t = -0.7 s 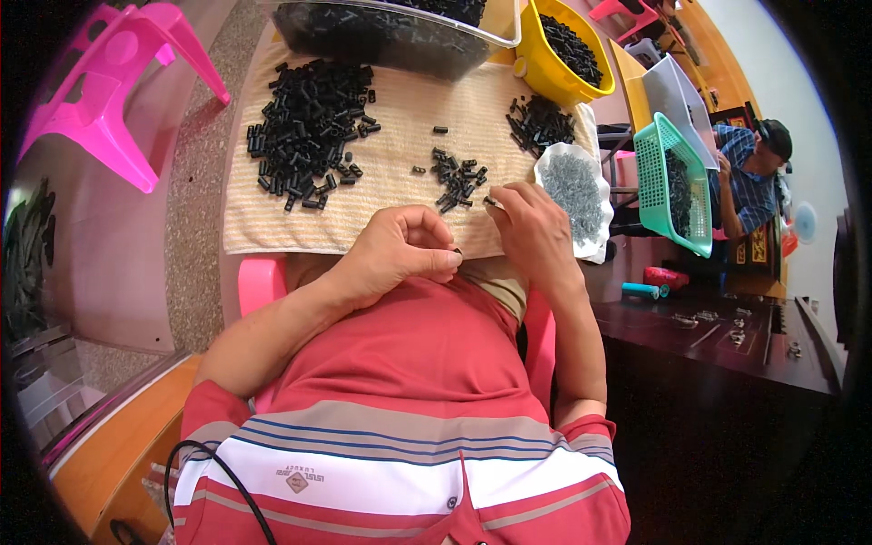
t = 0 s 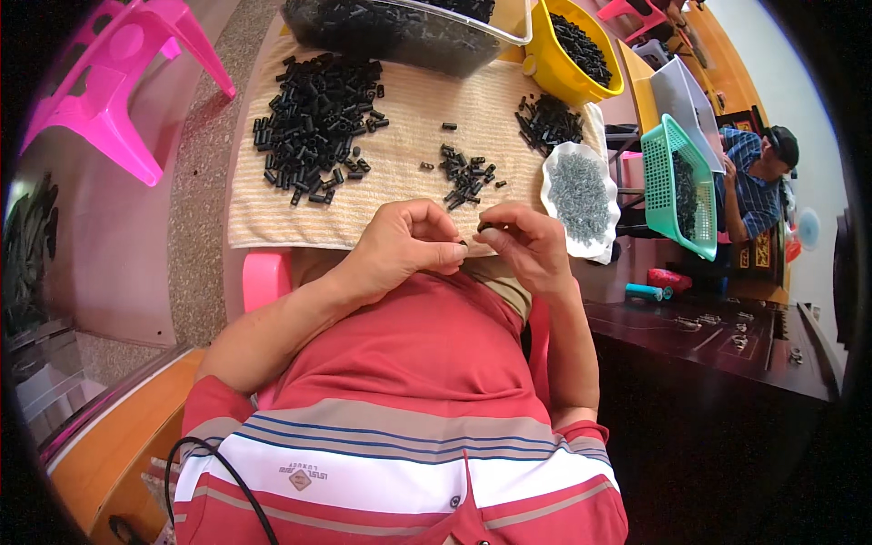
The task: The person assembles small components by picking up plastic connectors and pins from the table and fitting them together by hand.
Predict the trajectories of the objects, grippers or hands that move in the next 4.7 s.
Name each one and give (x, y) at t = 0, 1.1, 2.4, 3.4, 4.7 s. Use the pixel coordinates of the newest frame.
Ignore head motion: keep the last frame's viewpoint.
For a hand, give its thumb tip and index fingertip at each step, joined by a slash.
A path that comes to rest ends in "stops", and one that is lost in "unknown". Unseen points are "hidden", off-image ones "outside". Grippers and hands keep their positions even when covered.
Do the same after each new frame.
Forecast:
small black connector insert: (484, 228) (467, 254) (460, 246) hidden hidden
left hand: (459, 249)/(455, 240) (458, 260)/(448, 251) (455, 251)/(442, 239) (450, 236)/(445, 229) (442, 236)/(435, 228)
right hand: (487, 233)/(484, 218) (467, 265)/(471, 256) (454, 253)/(463, 232) (604, 66)/(619, 58) (496, 315)/(502, 301)

